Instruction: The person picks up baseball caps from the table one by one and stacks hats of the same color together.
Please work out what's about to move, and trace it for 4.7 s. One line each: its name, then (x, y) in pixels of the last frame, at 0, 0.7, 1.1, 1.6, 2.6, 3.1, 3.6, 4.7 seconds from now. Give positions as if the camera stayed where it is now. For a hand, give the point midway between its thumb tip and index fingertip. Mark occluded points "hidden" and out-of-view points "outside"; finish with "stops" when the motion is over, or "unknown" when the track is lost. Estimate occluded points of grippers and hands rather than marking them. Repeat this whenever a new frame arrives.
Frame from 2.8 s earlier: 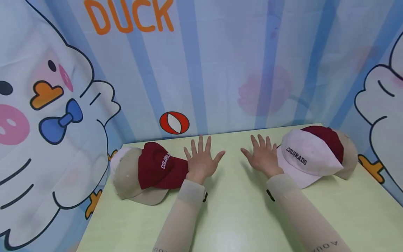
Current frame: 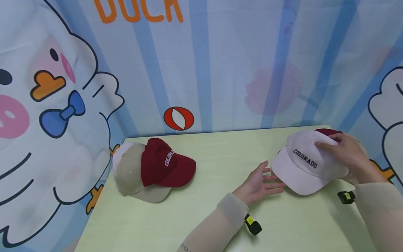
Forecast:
pale pink baseball cap: (307, 161) (300, 161) (290, 161) (274, 166) (246, 166) (234, 160) (223, 153) (214, 147)
left hand: (264, 162) (262, 166) (254, 163) (241, 142) (227, 137) (217, 132) (208, 130) (198, 125)
right hand: (313, 140) (299, 135) (287, 136) (269, 141) (239, 139) (234, 136) (235, 140) (223, 146)

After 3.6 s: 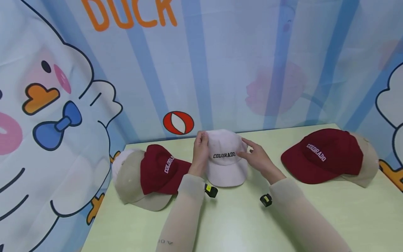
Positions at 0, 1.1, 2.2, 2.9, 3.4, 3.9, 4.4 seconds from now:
pale pink baseball cap: (225, 157) (215, 151) (216, 151) (212, 151) stops
dark red baseball cap: (323, 155) (323, 155) (323, 155) (323, 155) (323, 155) (315, 157) (318, 155)
left hand: (208, 133) (198, 129) (205, 129) (242, 142) (264, 153) (273, 156) (275, 155)
right hand: (236, 143) (224, 150) (232, 148) (255, 144) (282, 139) (313, 132) (333, 133)

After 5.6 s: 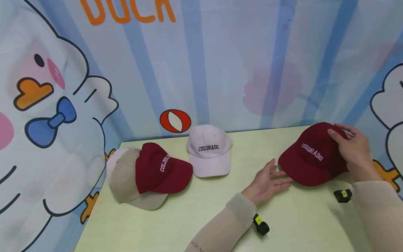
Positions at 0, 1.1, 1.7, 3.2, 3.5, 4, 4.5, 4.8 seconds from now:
dark red baseball cap: (313, 154) (305, 156) (291, 163) (271, 159) (265, 156) (259, 150) (257, 147) (258, 146)
left hand: (270, 160) (265, 166) (260, 143) (256, 143) (250, 141) (243, 139) (242, 141) (244, 145)
right hand: (320, 126) (305, 125) (287, 131) (275, 130) (278, 137) (270, 146) stops

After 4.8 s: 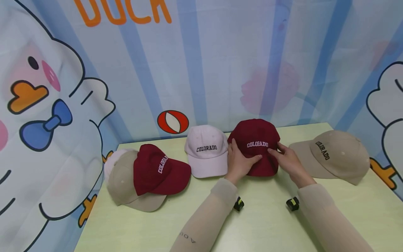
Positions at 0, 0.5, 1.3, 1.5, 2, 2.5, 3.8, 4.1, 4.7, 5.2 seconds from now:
left hand: (242, 145) (243, 148) (242, 150) (240, 151) (239, 152) (233, 153) (183, 146) (169, 145) (146, 150) (145, 151)
right hand: (268, 142) (266, 142) (264, 145) (264, 145) (265, 144) (250, 149) (201, 170) (198, 170) (192, 172) (191, 173)

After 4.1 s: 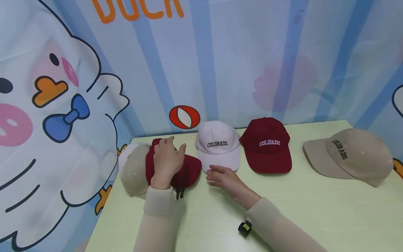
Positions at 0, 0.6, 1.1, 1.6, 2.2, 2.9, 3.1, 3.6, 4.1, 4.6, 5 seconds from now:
dark red baseball cap: (176, 169) (174, 164) (175, 163) (176, 161) (183, 157) (199, 155) (204, 154) (212, 153) (223, 160) (236, 170) (244, 173)
left hand: (180, 140) (157, 145) (157, 146) (161, 142) (173, 136) (193, 133) (196, 132) (204, 132) (217, 137) (233, 143) (240, 144)
right hand: (209, 166) (202, 167) (201, 169) (201, 169) (205, 168) (217, 170) (220, 169) (230, 165) (240, 144) (245, 140) (256, 149)

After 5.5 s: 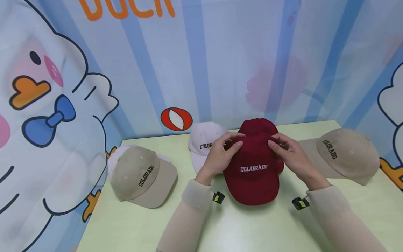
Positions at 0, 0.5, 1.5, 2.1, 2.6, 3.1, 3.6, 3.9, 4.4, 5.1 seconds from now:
dark red baseball cap: (252, 168) (260, 156) (264, 145) (262, 146) stops
left hand: (240, 138) (240, 134) (240, 142) (242, 144) (243, 145) (243, 145) (246, 142) (254, 143) (272, 149) (287, 158)
right hand: (263, 142) (270, 135) (272, 123) (269, 122) (269, 124) (271, 125) (276, 125) (282, 127) (299, 131) (339, 133)

